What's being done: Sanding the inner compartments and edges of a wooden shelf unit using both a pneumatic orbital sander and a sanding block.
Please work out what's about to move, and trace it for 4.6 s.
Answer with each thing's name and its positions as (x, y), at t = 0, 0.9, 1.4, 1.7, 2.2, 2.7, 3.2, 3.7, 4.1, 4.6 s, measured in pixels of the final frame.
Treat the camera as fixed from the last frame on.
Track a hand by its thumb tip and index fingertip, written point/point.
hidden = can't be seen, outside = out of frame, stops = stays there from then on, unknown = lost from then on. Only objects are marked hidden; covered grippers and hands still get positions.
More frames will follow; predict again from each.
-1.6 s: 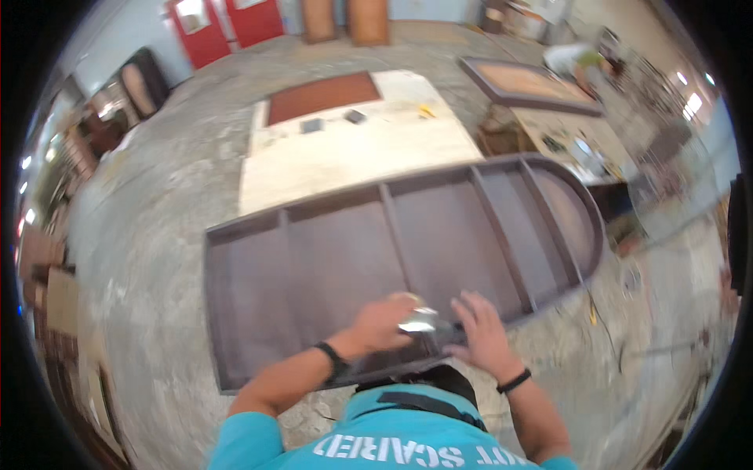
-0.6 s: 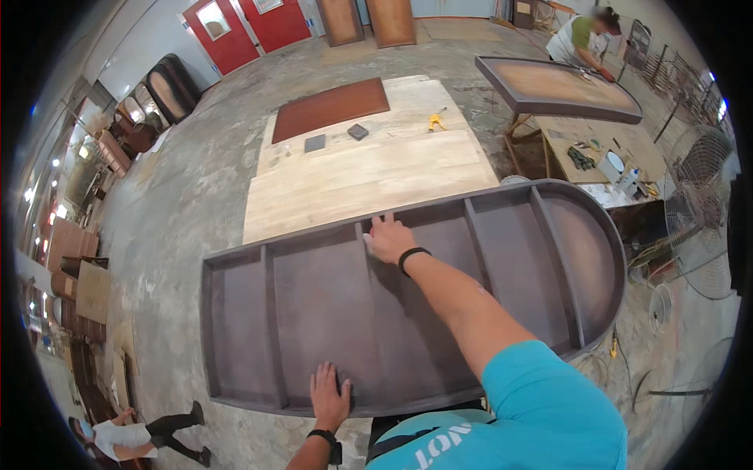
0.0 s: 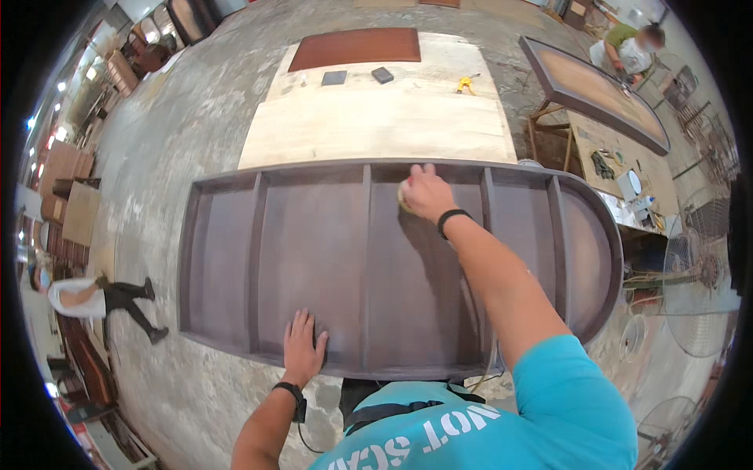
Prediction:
red and silver pneumatic orbital sander: (411, 195) (409, 203) (449, 242) (436, 249) (463, 262) (436, 344) (427, 232) (413, 314) (469, 323) (525, 325)
thin sander air hose: hidden (485, 366) (485, 366) (450, 371) (402, 375) (364, 375) (396, 349) (503, 354) hidden hidden
left hand: (326, 329)/(312, 310) (324, 331)/(310, 310) (315, 306)/(304, 285) (413, 248)/(401, 219) (469, 270)/(476, 242) (426, 347)/(452, 337) (441, 237)/(437, 216) (413, 327)/(423, 296) (462, 332)/(476, 309) (431, 289)/(417, 251)
right hand: (408, 179)/(417, 172) (402, 195)/(418, 185) (446, 231)/(465, 226) (434, 239)/(462, 240) (351, 346)/(379, 325) (333, 356)/(345, 349) (375, 362)/(389, 354) (536, 355)/(534, 354) (526, 356)/(555, 326) (522, 329)/(534, 307)

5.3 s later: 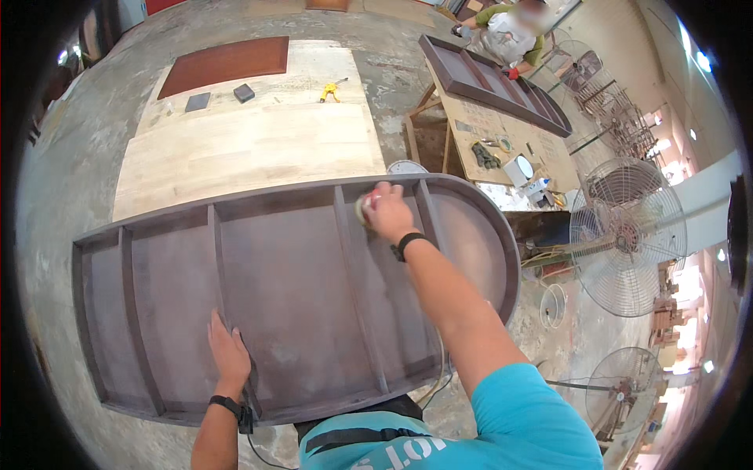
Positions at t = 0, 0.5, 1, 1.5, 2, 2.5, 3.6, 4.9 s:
red and silver pneumatic orbital sander: (371, 208) (400, 280) (369, 260) (398, 281) (409, 252) (424, 349) (412, 347) (509, 201)
thin sander air hose: (442, 352) (442, 352) (442, 352) (412, 350) (374, 345) (367, 369) (503, 327) hidden
left hand: (235, 326)/(216, 306) (236, 326)/(218, 305) (233, 324)/(212, 303) (401, 274)/(368, 251) (420, 261)/(408, 231) (415, 350)/(438, 337) (412, 357)/(417, 330) (486, 307)/(473, 287)
right hand: (366, 200)/(382, 184) (396, 267)/(408, 258) (369, 256)/(374, 245) (394, 296)/(409, 266) (385, 389)/(384, 360) (370, 408)/(371, 388) (539, 307)/(538, 302) (512, 200)/(511, 188)

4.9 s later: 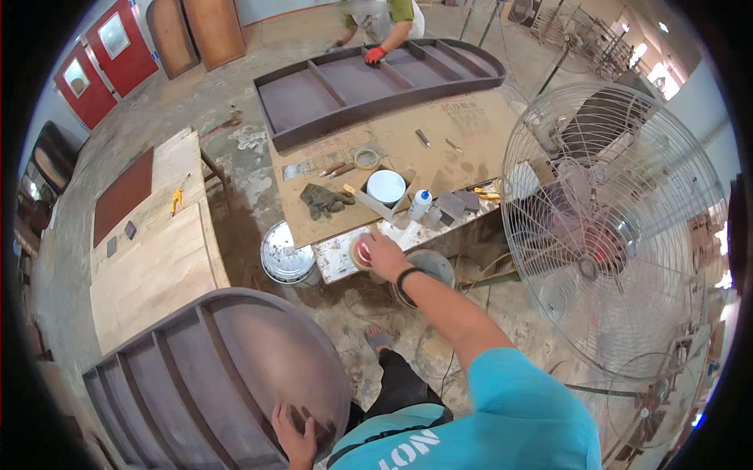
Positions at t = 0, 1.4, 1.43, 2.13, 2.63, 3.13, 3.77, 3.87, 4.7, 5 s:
gray sanding block: hidden (322, 323) (316, 328) (202, 299) (235, 296) (253, 355) (284, 445) (274, 420) (182, 325) (196, 373)
left hand: (314, 416)/(288, 399) (245, 444)/(224, 443) (240, 445)/(219, 444) (222, 430)/(206, 421) (223, 434)/(208, 425) (223, 429)/(211, 421) (227, 431)/(212, 421) (227, 433)/(211, 423) (185, 443)/(165, 436) (180, 447)/(164, 434)
right hand: (370, 248)/(364, 232) (320, 341)/(322, 315) (319, 342)/(321, 314) (206, 302)/(192, 284) (227, 290)/(235, 284) (241, 361)/(258, 363) (292, 447)/(289, 444) (280, 420)/(278, 417) (172, 323)/(178, 323) (192, 378)/(201, 379)

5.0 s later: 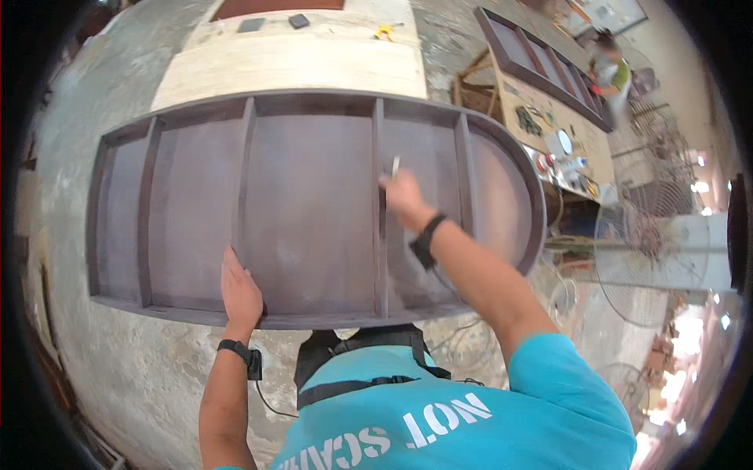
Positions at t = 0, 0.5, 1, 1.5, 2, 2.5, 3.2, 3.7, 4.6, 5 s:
gray sanding block: (391, 172) (399, 318) (406, 290) (437, 124) (388, 100) (268, 100) (325, 228) (271, 315) (214, 306) (162, 303)
left hand: (248, 269)/(232, 241) (247, 266)/(233, 237) (246, 267)/(232, 240) (244, 276)/(228, 250) (251, 269)/(237, 242) (254, 271)/(241, 247) (255, 265)/(239, 240) (255, 319)/(247, 308) (148, 302)/(137, 295) (154, 305)/(146, 295)
right hand: (380, 174)/(383, 183) (414, 318)/(397, 302) (426, 285)/(412, 273) (418, 115)/(414, 116) (402, 97)/(398, 76) (279, 97)/(270, 82) (346, 225)/(334, 206) (290, 319)/(279, 303) (218, 304)/(213, 294) (170, 309)/(166, 294)

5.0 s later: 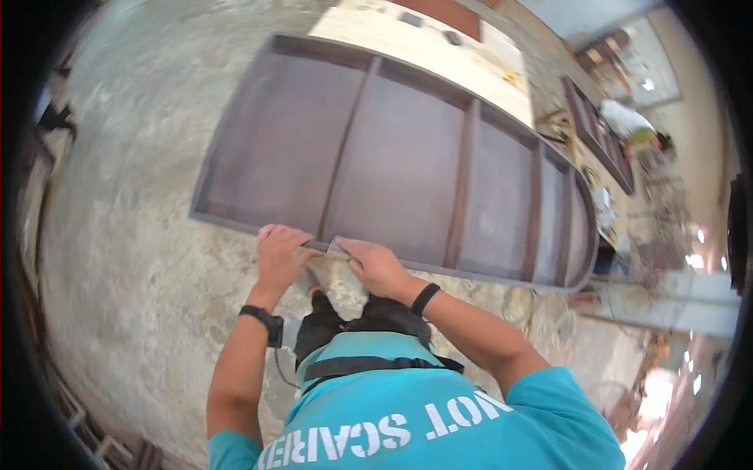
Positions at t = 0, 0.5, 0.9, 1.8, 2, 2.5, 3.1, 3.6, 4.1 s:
gray sanding block: (340, 247) (331, 249) (280, 233) (366, 189) (353, 216) (387, 66) (339, 187) (355, 133) (320, 200)
left hand: (320, 249)/(313, 234) (315, 249)/(313, 234) (231, 225)/(195, 201) (214, 213)/(207, 203) (220, 185)/(210, 180) (213, 190)/(200, 184) (219, 188)/(211, 180) (219, 194)/(210, 183) (217, 198)/(209, 181)
right hand: (359, 254)/(348, 237) (353, 255)/(342, 236) (293, 231)/(286, 211) (353, 197)/(353, 188) (350, 212)/(354, 212) (374, 65)/(373, 70) (343, 199)/(344, 187) (368, 123)/(357, 127) (332, 168)/(328, 166)

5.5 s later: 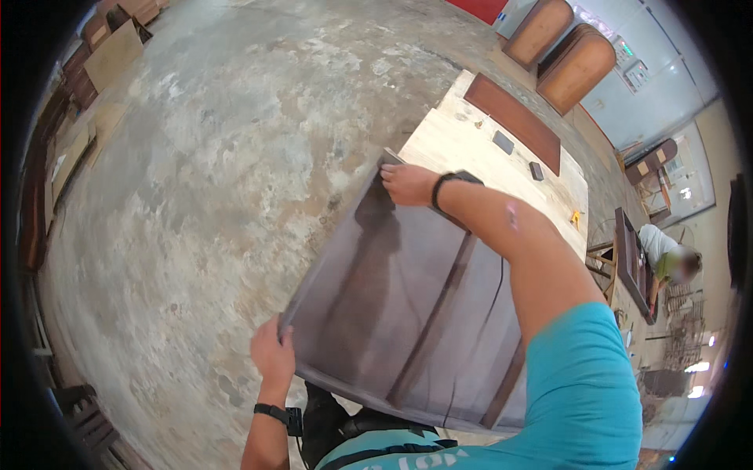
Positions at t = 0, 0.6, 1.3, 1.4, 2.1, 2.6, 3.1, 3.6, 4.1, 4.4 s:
gray sanding block: (387, 167) (480, 228) (485, 228) (490, 222) (530, 286) (508, 348) (561, 300) (556, 388) (507, 426) (579, 384)
left hand: (289, 326)/(278, 309) (279, 324)/(270, 305) (418, 369)/(407, 351) (406, 371)/(403, 354) (405, 368)/(405, 350) (407, 367)/(408, 348) (408, 366)/(406, 348) (399, 360)/(395, 340) (495, 432)/(499, 422) (503, 428)/(506, 419)
right hand: (403, 191)/(399, 183) (497, 227)/(490, 221) (503, 242)/(497, 239) (501, 245)/(498, 241) (545, 281)/(537, 281) (516, 352)/(510, 348) (557, 299)/(556, 290) (556, 395)/(554, 385) (518, 428)/(516, 420) (585, 386)/(586, 381)

